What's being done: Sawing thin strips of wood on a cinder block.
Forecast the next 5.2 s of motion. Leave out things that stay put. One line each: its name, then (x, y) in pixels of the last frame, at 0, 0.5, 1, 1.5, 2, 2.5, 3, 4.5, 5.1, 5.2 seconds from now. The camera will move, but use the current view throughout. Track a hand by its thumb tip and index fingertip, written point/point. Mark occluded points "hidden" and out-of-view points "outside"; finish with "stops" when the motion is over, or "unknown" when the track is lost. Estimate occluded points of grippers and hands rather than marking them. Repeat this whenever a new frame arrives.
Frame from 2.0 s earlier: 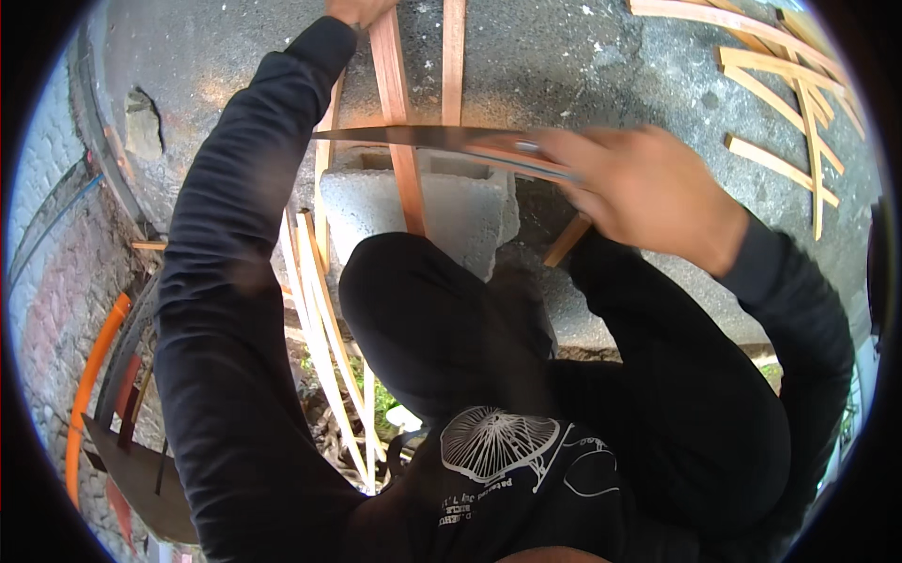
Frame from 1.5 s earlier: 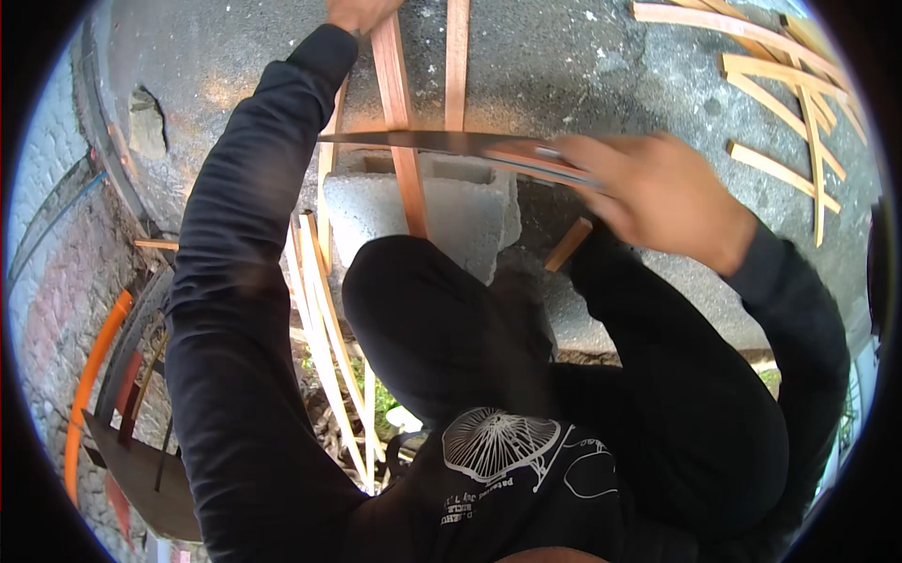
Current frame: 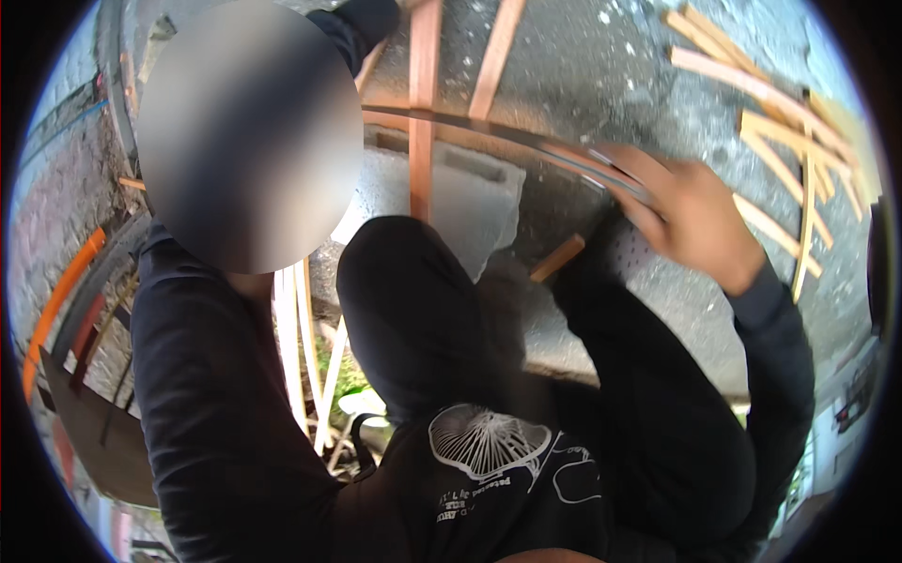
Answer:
hand saw with wooden handle: (514, 138) (505, 133) (473, 127) (504, 125) (516, 129) (528, 127) (532, 138) (487, 122) (482, 128) (480, 126)
long reddish wood strip: (421, 127) (441, 110) (441, 105) (431, 100) (421, 111) (440, 102) (451, 113) (463, 113) (487, 135) (480, 131)
left hand: outside outside outside outside outside (410, 128)/(388, 119) (446, 128)/(425, 136) (468, 149)/(445, 156) (486, 155)/(464, 156) (488, 152)/(466, 154)
right hand: (633, 204)/(617, 160) (616, 186)/(599, 151) (592, 188)/(575, 143) (619, 179)/(601, 142) (635, 184)/(617, 149) (642, 206)/(633, 174) (654, 220)/(645, 185) (583, 193)/(564, 152) (591, 220)/(578, 175) (595, 217)/(583, 175)

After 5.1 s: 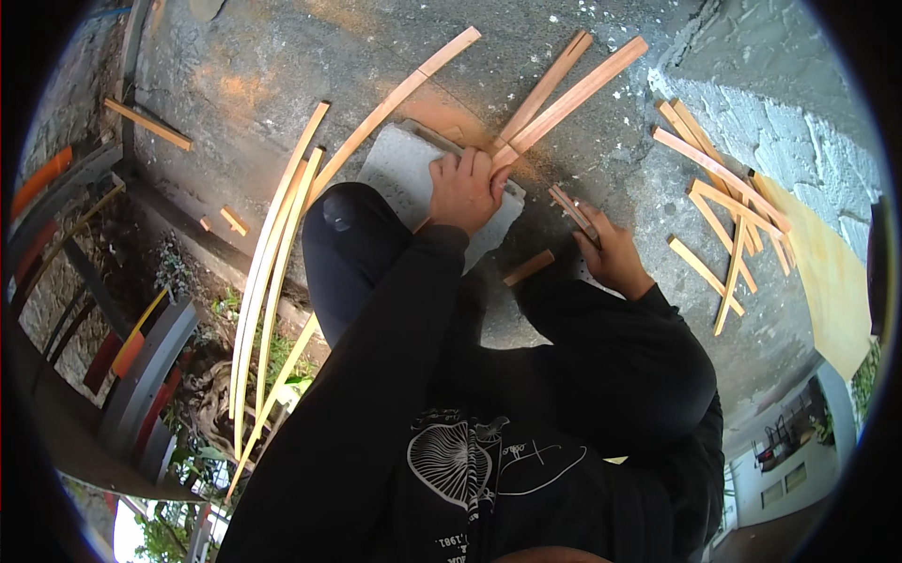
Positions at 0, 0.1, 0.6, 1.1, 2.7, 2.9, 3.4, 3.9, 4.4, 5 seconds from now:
hand saw with wooden handle: (510, 149) (509, 147) (531, 148) (513, 134) (549, 184) (525, 160) (518, 143) (512, 143) (506, 141) (496, 140)
long reddish wood strip: (506, 155) (502, 151) (500, 134) (493, 124) (491, 133) (474, 122) (473, 118) (474, 123) (477, 129) (461, 127)
left hand: (501, 170)/(483, 167) (503, 168)/(485, 165) (490, 154)/(469, 148) (483, 144)/(464, 136) (487, 147)/(468, 141) (476, 142)/(459, 136) (474, 137)/(456, 131) (474, 145)/(456, 138) (480, 144)/(462, 135) (458, 137)/(422, 130)
right hand: (576, 233)/(574, 199) (578, 232)/(578, 199) (572, 227)/(575, 195) (562, 209)/(571, 186) (606, 276)/(613, 251) (601, 247)/(602, 221) (587, 224)/(588, 195) (568, 215)/(567, 187) (564, 217)/(566, 187) (560, 215)/(562, 186)

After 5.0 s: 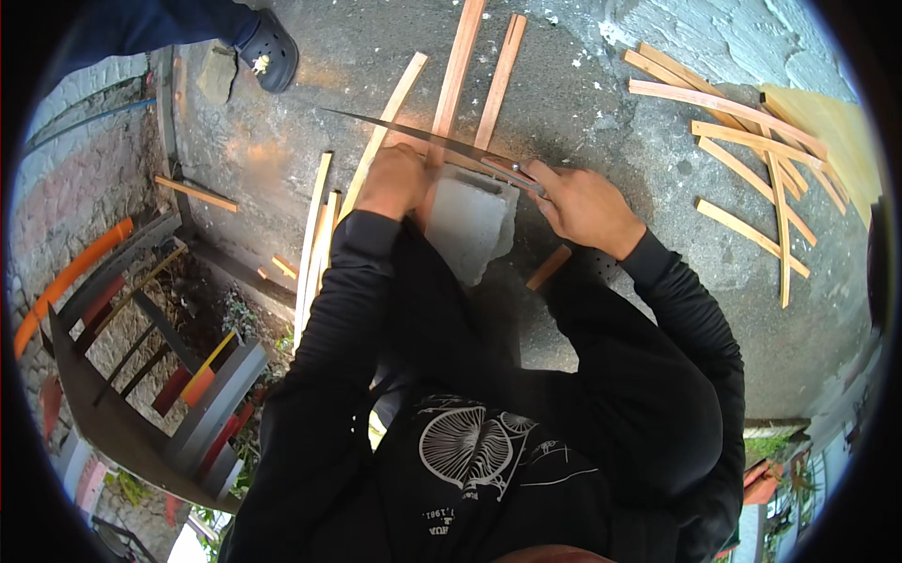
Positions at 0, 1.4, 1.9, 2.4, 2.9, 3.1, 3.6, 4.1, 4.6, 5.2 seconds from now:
hand saw with wooden handle: (454, 146) (466, 145) (458, 138) (445, 138) (432, 133) (520, 156) (497, 155) (488, 143) (493, 147) (540, 152)
long reddish wood strip: (438, 145) (433, 151) (420, 144) (419, 145) (417, 145) (412, 152) (423, 153) (431, 152) (422, 149) (414, 146)
left hand: (436, 155)/(405, 157) (461, 8)/(447, 3) (456, 8)/(434, 5) (456, 12)/(435, 12) (445, 11)/(429, 10) (440, 13)/(423, 12) (453, 7)/(436, 3) (472, 16)/(453, 15) (450, 10)/(432, 10) (445, 11)/(424, 9)
right hand: (541, 201)/(534, 171) (531, 184)/(536, 160) (522, 184)/(520, 157) (514, 170)/(515, 151) (494, 171)/(501, 153) (611, 211)/(603, 174) (585, 219)/(574, 182) (560, 193)/(566, 173) (568, 188)/(567, 166) (619, 202)/(613, 173)

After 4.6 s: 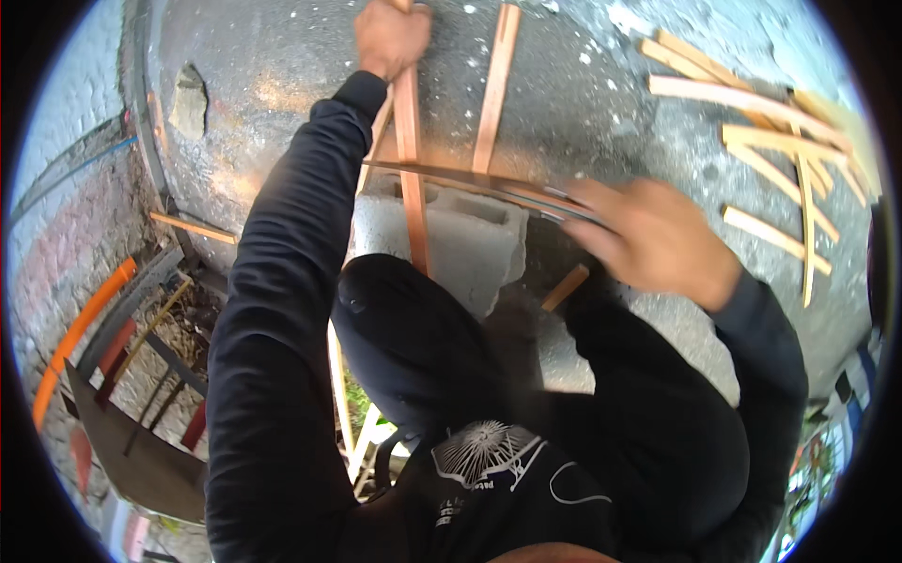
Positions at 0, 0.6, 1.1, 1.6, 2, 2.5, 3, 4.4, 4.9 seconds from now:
hand saw with wooden handle: (490, 184) (548, 189) (545, 182) (539, 186) (465, 183) (461, 184) (503, 171) (524, 204) (510, 212)
long reddish wood strip: (410, 172) (400, 170) (407, 167) (414, 161) (420, 163) (409, 190) (452, 190) (451, 180) (476, 191)
left hand: (419, 5)/(398, 6) (413, 6)/(388, 7) (408, 8)/(390, 12) (425, 2)/(399, 0) (443, 7)/outside (338, 209)/(313, 207) (449, 226)/(437, 224) (454, 219)/(448, 225) (454, 211)/(442, 223)
right hand: (585, 231)/(582, 200) (646, 250)/(639, 211) (631, 238)/(621, 200) (632, 234)/(620, 193) (546, 219)/(546, 188) (566, 240)/(562, 197) (601, 242)/(593, 205) (571, 248)/(603, 234) (557, 266)/(601, 264)

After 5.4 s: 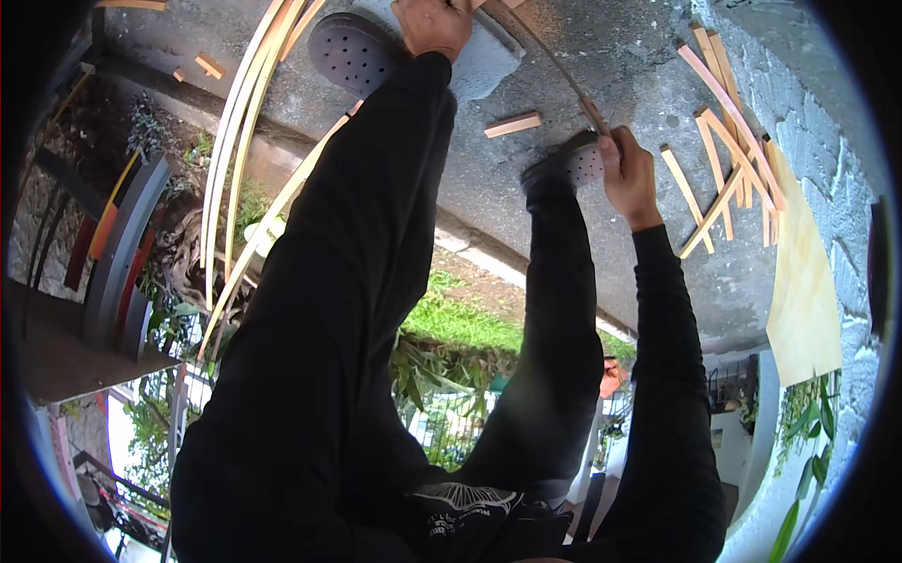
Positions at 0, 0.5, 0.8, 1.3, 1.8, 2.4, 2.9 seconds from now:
hand saw with wooden handle: (552, 63) (540, 53) (510, 8) (523, 27) (509, 9) (514, 19) (522, 25)
long reddish wood strip: (475, 4) (480, 3) (492, 0) (496, 5) (500, 10) (492, 4) (492, 3)
right hand: (599, 136)/(605, 142) (601, 137)/(608, 145) (564, 90)/(577, 98) (573, 105)/(582, 115) (554, 73)/(565, 86) (565, 101)/(575, 111) (573, 112)/(584, 126)

